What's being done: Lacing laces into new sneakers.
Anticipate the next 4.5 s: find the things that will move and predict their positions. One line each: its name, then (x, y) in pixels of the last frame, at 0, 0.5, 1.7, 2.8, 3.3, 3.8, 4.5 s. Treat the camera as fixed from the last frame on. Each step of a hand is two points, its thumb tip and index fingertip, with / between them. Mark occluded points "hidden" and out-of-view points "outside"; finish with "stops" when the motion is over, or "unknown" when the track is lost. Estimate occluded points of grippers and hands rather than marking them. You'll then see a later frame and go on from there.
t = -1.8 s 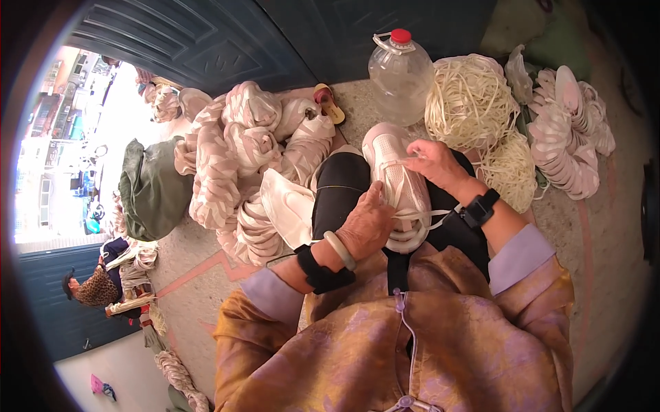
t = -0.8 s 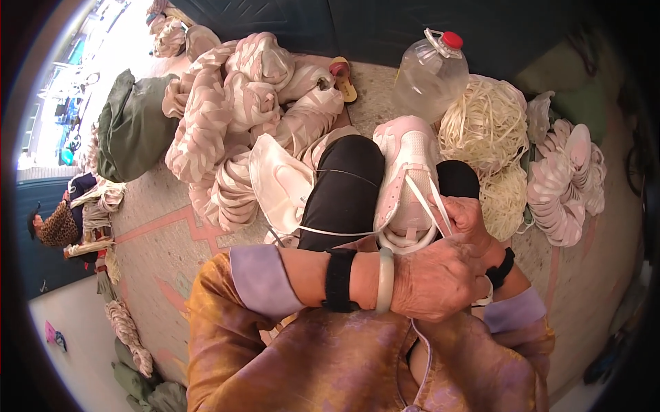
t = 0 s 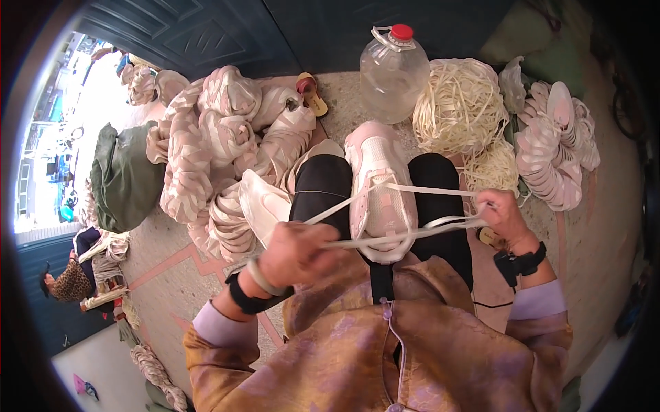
flat cream shoelace: (384, 183) (380, 183) (381, 179) (381, 179) (378, 181) (375, 172) (376, 174)
left hand: (336, 251)/(328, 244) (337, 194)/(336, 183) (361, 183)/(355, 176) (97, 229)/(96, 229) (295, 218)/(293, 232) (354, 166)/(359, 179) (352, 185)/(353, 189)
right hand: (478, 206)/(478, 208) (441, 195)/(440, 176) (418, 190)/(418, 182) (605, 203)/(608, 195) (482, 220)/(479, 225) (402, 161)/(400, 168) (402, 174)/(401, 180)

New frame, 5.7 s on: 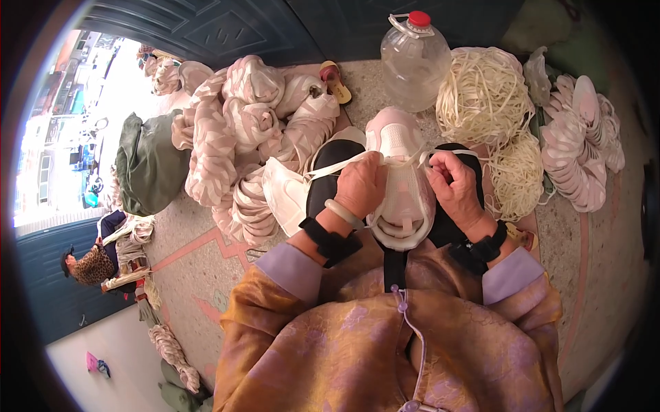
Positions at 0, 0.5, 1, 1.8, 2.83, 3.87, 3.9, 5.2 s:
flat cream shoelace: (399, 161) (389, 159) (383, 160) (398, 165) (397, 163) (400, 167) stops
left hand: (384, 166)/(375, 165) (386, 192)/(378, 165) (381, 185)/(384, 166) (375, 173)/(365, 163) (376, 148)/(378, 153) (379, 170)/(381, 158) stops
right hand: (429, 169)/(434, 165) (397, 178)/(399, 176) (394, 178)/(395, 178) (517, 241)/(518, 240) (428, 186)/(432, 181) (406, 195)/(421, 159) (407, 195)/(422, 160) (410, 198)/(416, 166)

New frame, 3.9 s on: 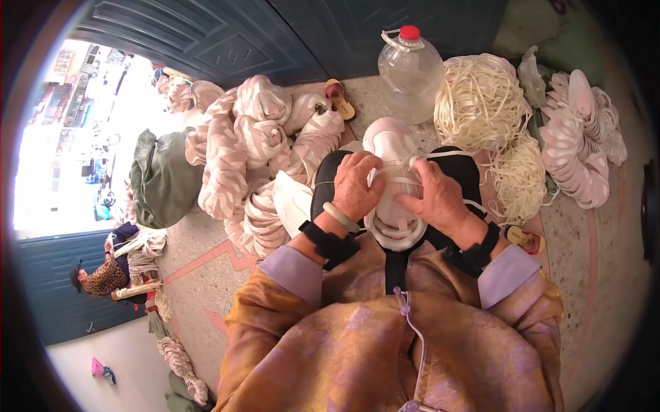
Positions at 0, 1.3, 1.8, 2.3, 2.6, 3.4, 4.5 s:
flat cream shoelace: (395, 172) (394, 175) (394, 175) (394, 175) (393, 177) (401, 168) (410, 179)
left hand: (377, 176)/(378, 165) (376, 178)/(376, 169) (377, 178)/(377, 168) (376, 183)/(373, 168) (376, 184)/(368, 168) (398, 180)/(400, 174) (400, 181)/(401, 175)
right hand: (403, 198)/(415, 164) (406, 200)/(410, 170) (408, 200)/(410, 171) (426, 186)/(438, 179) (451, 193)/(463, 200) (407, 192)/(417, 166) (414, 188)/(417, 167)

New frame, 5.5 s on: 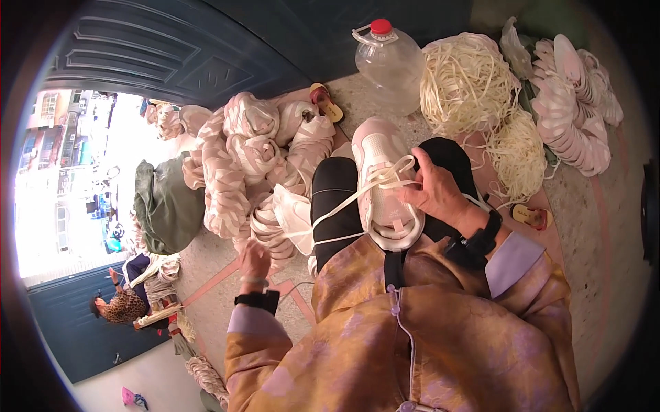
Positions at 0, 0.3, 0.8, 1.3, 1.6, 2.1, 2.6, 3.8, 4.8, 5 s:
left hand: (264, 250)/(262, 249) (344, 192)/(341, 185) (373, 192)/(362, 189) (379, 192)/(369, 193) (378, 193)/(370, 193) (326, 214)/(317, 218) (320, 221)/(318, 225) (234, 255)/(234, 255) (359, 174)/(363, 186) (355, 177)/(361, 190)
right hand: (401, 187)/(414, 151) (403, 158)/(410, 167) (402, 149)/(396, 146) (401, 166)/(403, 165) (400, 168)/(406, 167) (402, 169)/(407, 166) (418, 182)/(425, 182) (557, 183)/(556, 178) (412, 165)/(413, 170) (418, 169)/(416, 171)

